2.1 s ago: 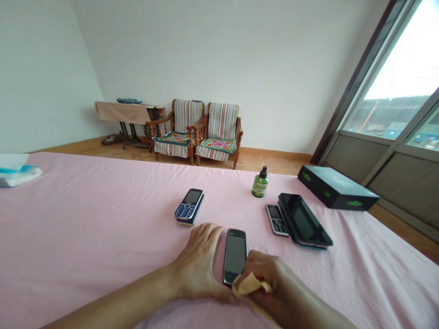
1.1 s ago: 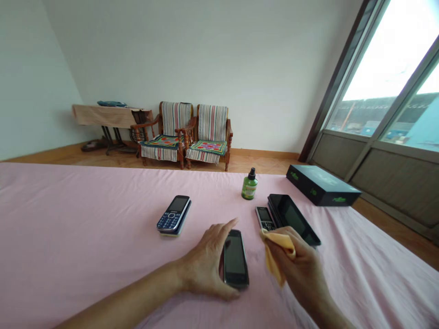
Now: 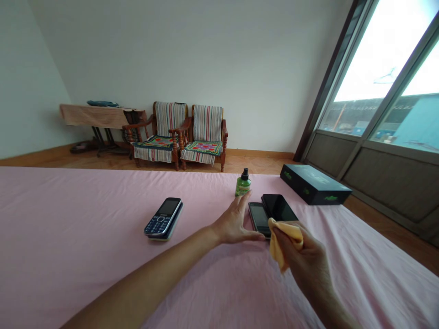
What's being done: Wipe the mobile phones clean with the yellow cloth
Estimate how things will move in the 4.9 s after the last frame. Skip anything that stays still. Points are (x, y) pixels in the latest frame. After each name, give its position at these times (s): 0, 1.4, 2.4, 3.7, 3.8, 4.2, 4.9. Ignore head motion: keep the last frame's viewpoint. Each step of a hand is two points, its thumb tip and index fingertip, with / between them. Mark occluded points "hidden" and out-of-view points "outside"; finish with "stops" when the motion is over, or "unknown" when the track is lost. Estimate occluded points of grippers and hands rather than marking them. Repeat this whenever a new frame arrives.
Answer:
yellow cloth: (283, 240) (266, 251) (259, 251) (234, 269) (233, 267) (233, 239) (220, 241)
blue keypad phone with silver centre button: (163, 217) (213, 270) (221, 266) stops
left hand: (264, 244)/(253, 191) (217, 273)/(213, 233) (222, 319)/(217, 222) (225, 315)/(217, 222) (226, 315)/(217, 222) (225, 315)/(215, 220) (226, 313)/(214, 219)
right hand: (275, 229)/(272, 229) (256, 242)/(254, 250) (249, 250)/(244, 254) (244, 279)/(220, 274) (243, 277)/(222, 278) (231, 238)/(226, 247) (226, 244)/(214, 247)

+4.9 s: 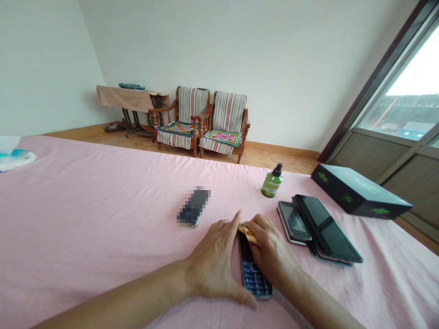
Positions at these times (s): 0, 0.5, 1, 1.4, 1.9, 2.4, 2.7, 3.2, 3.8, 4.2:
yellow cloth: (248, 235) (253, 235) (245, 243) (248, 240) (250, 255) (256, 260) (251, 248) (269, 231) (248, 234) (264, 234)
left hand: (259, 311)/(245, 212) (262, 312)/(248, 229) (260, 311)/(248, 232) (260, 310)/(248, 233) (259, 309)/(247, 232) (259, 312)/(249, 229) (260, 309)/(249, 229) (258, 303)/(249, 227) (257, 296)/(242, 208) (261, 303)/(252, 223)
right hand: (255, 240)/(242, 240) (259, 239)/(245, 236) (249, 246)/(235, 246) (252, 246)/(238, 240) (258, 264)/(240, 260) (257, 267)/(248, 268) (255, 252)/(243, 253) (264, 231)/(257, 235) (252, 233)/(236, 230) (262, 234)/(258, 242)

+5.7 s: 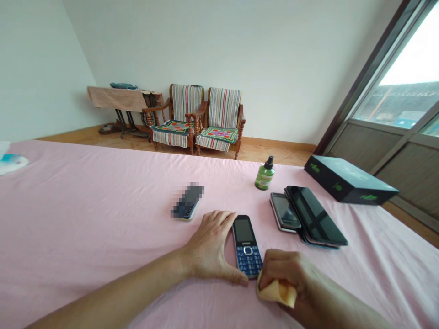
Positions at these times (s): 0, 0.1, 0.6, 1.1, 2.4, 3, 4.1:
yellow cloth: (277, 292) (275, 257) (261, 252) (244, 254) (262, 249) (265, 259) (265, 250)
right hand: (269, 280)/(263, 295) (268, 260)/(261, 268) (268, 261)/(254, 260) (252, 256)/(240, 260) (253, 240)/(249, 241) (258, 247)/(248, 249) (258, 249)/(252, 255)

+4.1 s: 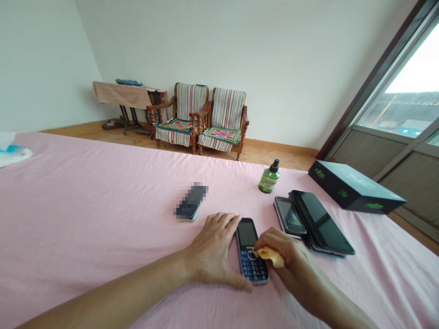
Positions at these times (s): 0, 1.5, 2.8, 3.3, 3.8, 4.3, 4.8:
yellow cloth: (271, 256) (268, 258) (264, 251) (259, 253) (266, 248) (266, 255) (263, 257)
left hand: (253, 293)/(246, 220) (253, 292)/(247, 220) (257, 244)/(244, 246) (251, 246)/(248, 251) (242, 233)/(240, 238) (256, 297)/(245, 218) (252, 289)/(245, 216)
right hand: (263, 255)/(258, 260) (269, 257)/(256, 261) (287, 230)/(281, 222) (260, 258)/(246, 232) (255, 244)/(249, 249) (258, 252)/(255, 259) (256, 254)/(253, 264)

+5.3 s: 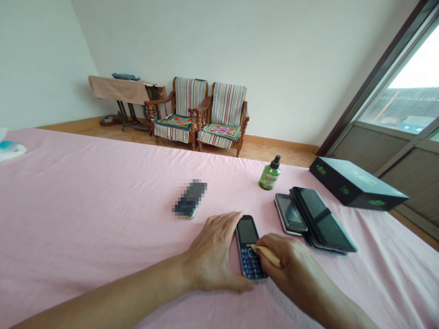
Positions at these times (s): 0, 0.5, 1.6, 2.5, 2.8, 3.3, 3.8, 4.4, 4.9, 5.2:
yellow cloth: (268, 255) (263, 256) (250, 247) (264, 256) (270, 234) (275, 262) (278, 260) (277, 263) (267, 268) (256, 270)
right hand: (259, 252)/(257, 264) (259, 254)/(256, 265) (245, 244)/(238, 249) (264, 259)/(256, 258) (262, 232)/(255, 235) (271, 264)/(266, 274) (273, 263)/(264, 265) (272, 265)/(262, 266) (259, 262)/(251, 275) (249, 264)/(241, 279)

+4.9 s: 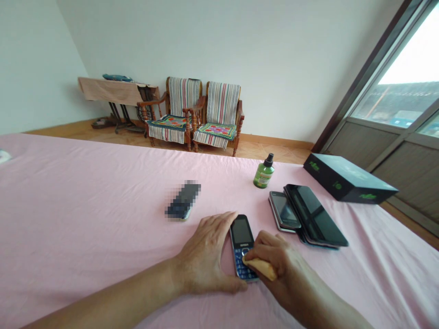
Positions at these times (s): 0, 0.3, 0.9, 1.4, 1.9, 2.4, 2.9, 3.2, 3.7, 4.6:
yellow cloth: (261, 268) (249, 271) (251, 271) (245, 273) (271, 260) (258, 273) (255, 273) (261, 269) (272, 259) (263, 275)
left hand: (245, 291)/(241, 215) (240, 291)/(242, 216) (240, 290)/(241, 215) (239, 286)/(242, 217) (241, 294)/(240, 216) (243, 291)/(239, 221) stops
right hand: (253, 262)/(244, 275) (242, 265)/(235, 281) (248, 267)/(239, 279) (244, 267)/(238, 283) (263, 260)/(257, 266) (248, 271)/(239, 278) (248, 269)/(239, 280) (253, 268)/(243, 276) (266, 260)/(260, 269) (258, 262)/(248, 277)

